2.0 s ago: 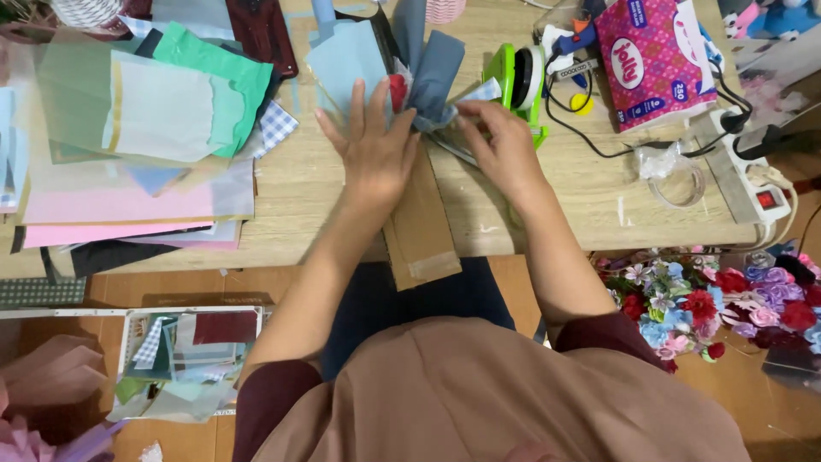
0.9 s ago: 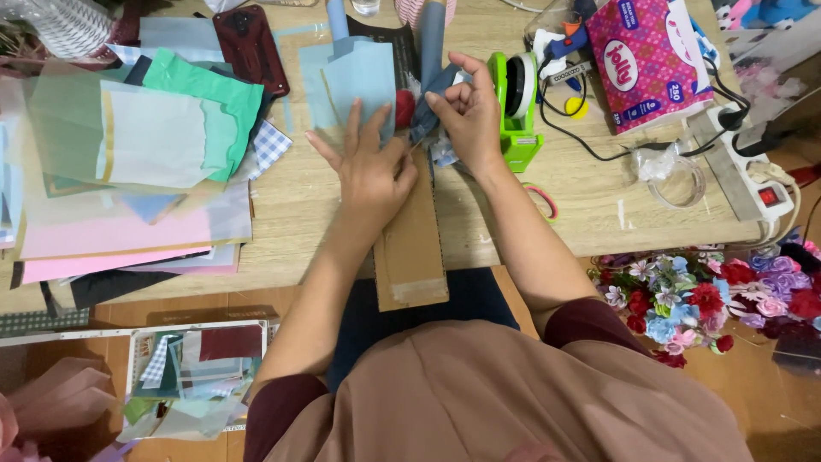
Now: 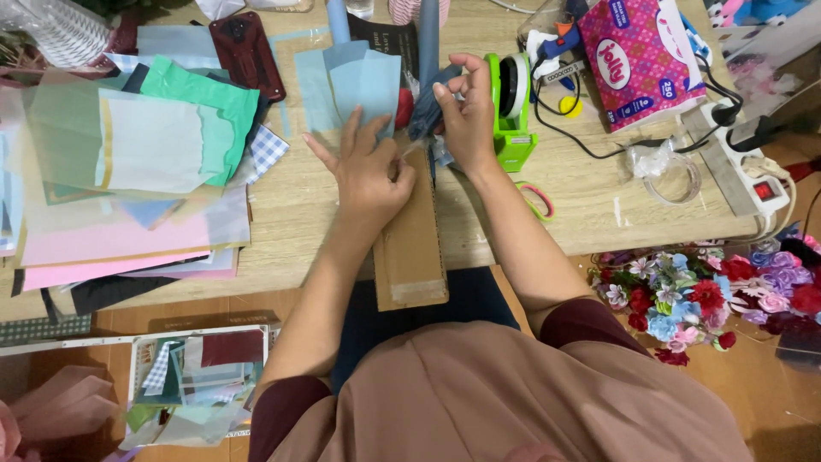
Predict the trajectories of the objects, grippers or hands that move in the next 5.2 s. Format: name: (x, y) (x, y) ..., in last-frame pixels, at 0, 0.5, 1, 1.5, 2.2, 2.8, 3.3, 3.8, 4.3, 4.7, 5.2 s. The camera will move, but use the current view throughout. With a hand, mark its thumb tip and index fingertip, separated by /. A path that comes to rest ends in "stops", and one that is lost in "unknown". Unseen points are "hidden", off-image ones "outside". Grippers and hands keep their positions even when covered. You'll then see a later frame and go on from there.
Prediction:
dark blue wrapping paper sheet: (431, 100) (430, 83) (413, 65) (422, 68) (433, 49) (436, 52) (389, 105) (394, 127) (380, 144) (380, 158) (376, 120)
left hand: (396, 162)/(391, 173) (402, 141)/(393, 129) (421, 135)/(405, 140) (416, 138)/(412, 147) (424, 138)/(399, 139) (399, 135)/(408, 127) (394, 149)/(389, 144) (338, 145)/(390, 131) (360, 152)/(372, 125) (380, 169)/(386, 138) (304, 163)/(314, 170)
right hand: (439, 85)/(452, 61) (437, 91)/(445, 74) (419, 111)/(434, 73) (428, 98)/(441, 73) (455, 79)/(475, 58) (458, 87)/(477, 63) (443, 128)/(417, 114) (431, 129)/(419, 138) (412, 133)/(406, 152) (401, 148)/(407, 146) (442, 116)/(442, 118)

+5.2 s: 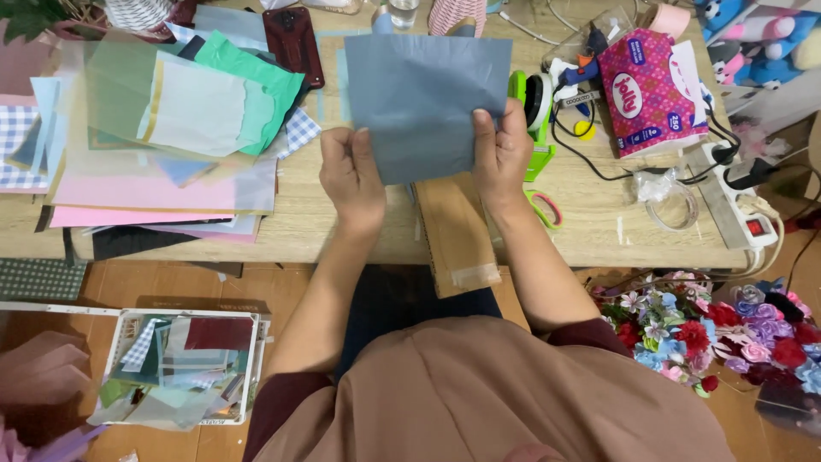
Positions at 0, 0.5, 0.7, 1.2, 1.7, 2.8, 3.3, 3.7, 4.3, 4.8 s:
dark blue wrapping paper sheet: (426, 105) (437, 100) (397, 88) (384, 77) (337, 81) (195, 96) stops
blue gingham paper sheet: (481, 98) (481, 98) (481, 98) (481, 98) (481, 98) (481, 98) (481, 98) (481, 98) (450, 102) (448, 100)
left hand: (354, 136)/(359, 147) (369, 126)/(364, 140) (330, 122)/(334, 137) (330, 137)/(331, 147) (295, 143)/(241, 125) (214, 134)/(165, 117) (325, 125)/(316, 116) (466, 159)/(475, 128) (459, 140)/(458, 153) (459, 142)/(458, 152)
right hand: (486, 110)/(484, 113) (493, 100)/(488, 101) (531, 100)/(497, 95) (445, 117)/(449, 120) (383, 89)/(384, 73) (200, 60)/(193, 21) (534, 59)/(529, 54) (519, 195)/(521, 188) (481, 145)/(481, 124) (462, 138)/(463, 122)

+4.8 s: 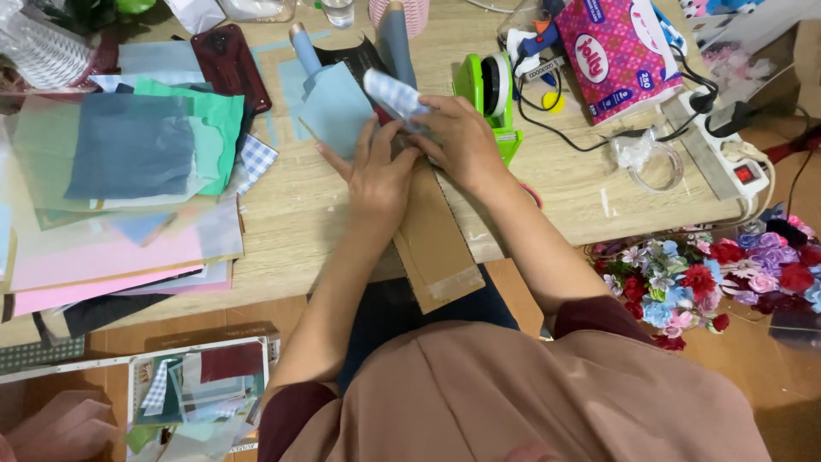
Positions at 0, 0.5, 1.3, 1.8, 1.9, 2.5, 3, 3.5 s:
blue gingham paper sheet: (395, 98) (432, 80) (469, 69) (533, 64) (533, 65) (409, 140) (408, 166) (311, 223)
cardboard bouquet base with red rose: (419, 205) (418, 208) (413, 209) (424, 209) (405, 221) stops
left hand: (410, 146)/(412, 155) (405, 145)/(406, 157) (391, 150)/(397, 155) (423, 154)/(405, 122) (435, 160)/(412, 125) (362, 177)/(382, 159) (353, 196)/(367, 208) (358, 271)/(322, 221)
right hand: (416, 137)/(414, 120) (432, 120)/(435, 119) (481, 86)/(486, 92) (540, 83)/(543, 91) (535, 96)/(539, 101) (475, 140)/(476, 138) (430, 158)/(431, 155) (347, 265)/(347, 243)

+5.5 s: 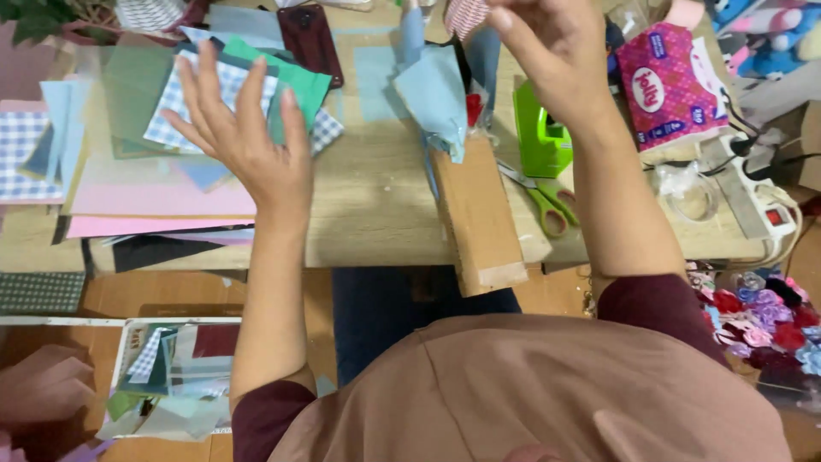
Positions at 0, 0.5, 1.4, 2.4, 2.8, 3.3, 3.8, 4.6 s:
light blue wrapping paper sheet: (434, 96) (434, 96) (434, 96) (442, 94) (448, 95) (461, 87) (448, 93) (447, 86)
cardboard bouquet base with red rose: (471, 186) (485, 195) (481, 196) (478, 195) (482, 195) (475, 188) stops
left hand: (284, 90)/(273, 64) (464, 143)/(460, 129) (462, 152)/(459, 122) (466, 158)/(457, 115) (450, 119)/(422, 78) (456, 105)/(444, 73) (438, 101)/(427, 84) (436, 98)/(426, 85)

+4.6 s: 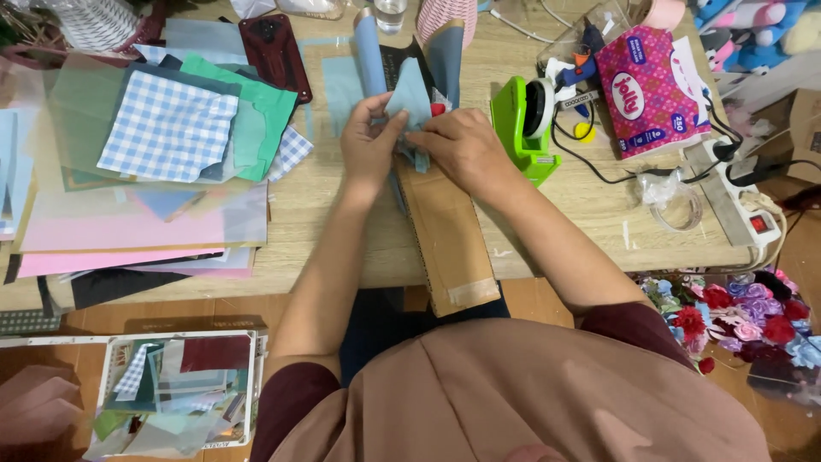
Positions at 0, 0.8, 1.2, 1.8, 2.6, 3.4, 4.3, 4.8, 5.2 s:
gray-blue wrapping paper sheet: hidden hidden hidden (413, 72) (417, 118) (397, 70) (421, 79) (387, 88) (337, 95)
light blue wrapping paper sheet: (409, 100) (419, 83) (425, 81) (434, 79) (444, 75) (451, 81) (456, 83) (442, 83) (441, 83)
cardboard bouquet base with red rose: (439, 208) (450, 202) (464, 196) (483, 184) (486, 179) (466, 176) (465, 196) (458, 202) (454, 203)
left hand: (402, 110)/(392, 96) (397, 110)/(392, 95) (430, 142)/(413, 136) (431, 146)/(425, 139) (410, 142)/(416, 140) (393, 125)/(387, 124) (403, 129)/(391, 118) (382, 121)/(383, 131) (357, 109)/(355, 101)
right hand: (419, 139)/(412, 139) (422, 143)/(424, 132) (430, 136)/(429, 133) (434, 130)/(436, 128) (434, 130)/(438, 129) (453, 120)/(457, 117) (415, 144)/(421, 136) (411, 146)/(418, 145) (410, 146)/(418, 148)

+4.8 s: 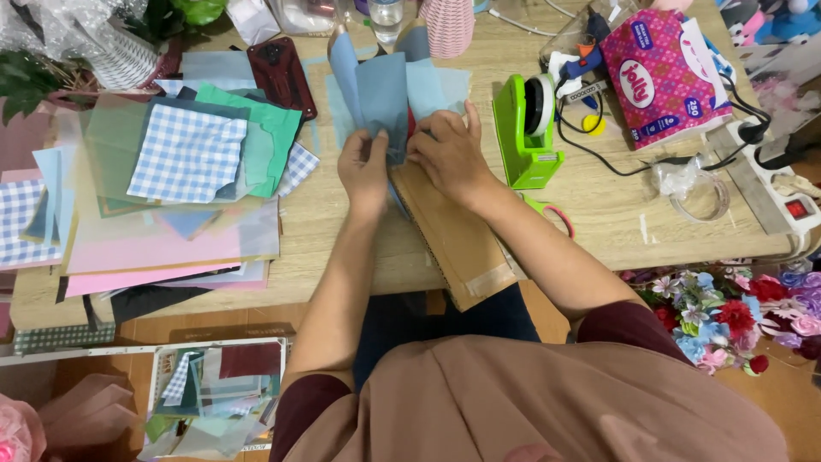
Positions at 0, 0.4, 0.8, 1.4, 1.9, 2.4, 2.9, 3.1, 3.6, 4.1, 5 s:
gray-blue wrapping paper sheet: (382, 100) (332, 112) (309, 107) (411, 196) (406, 236) (386, 190) (365, 165) (309, 172) (129, 146) (163, 154) (177, 159)
cardboard bouquet base with red rose: (441, 212) (435, 213) (430, 218) (386, 378) stops
left hand: (380, 133)/(382, 143) (352, 124)/(350, 117) (328, 129)/(312, 132) (413, 217)/(411, 207) (406, 252)/(411, 249) (341, 213)/(355, 224) (316, 208)/(314, 198) (261, 218)/(260, 207) (100, 225)/(77, 219) (231, 185)/(176, 177) (234, 190)/(176, 173)
right hand: (410, 154)/(418, 153) (408, 155)/(417, 156) (412, 155)/(418, 134) (439, 184)/(431, 202) (425, 221)/(402, 191) (426, 155)/(425, 164) (408, 137)/(416, 127) (357, 149)/(373, 156) (170, 97)/(199, 93) (139, 187)/(121, 177) (167, 194)/(139, 172)

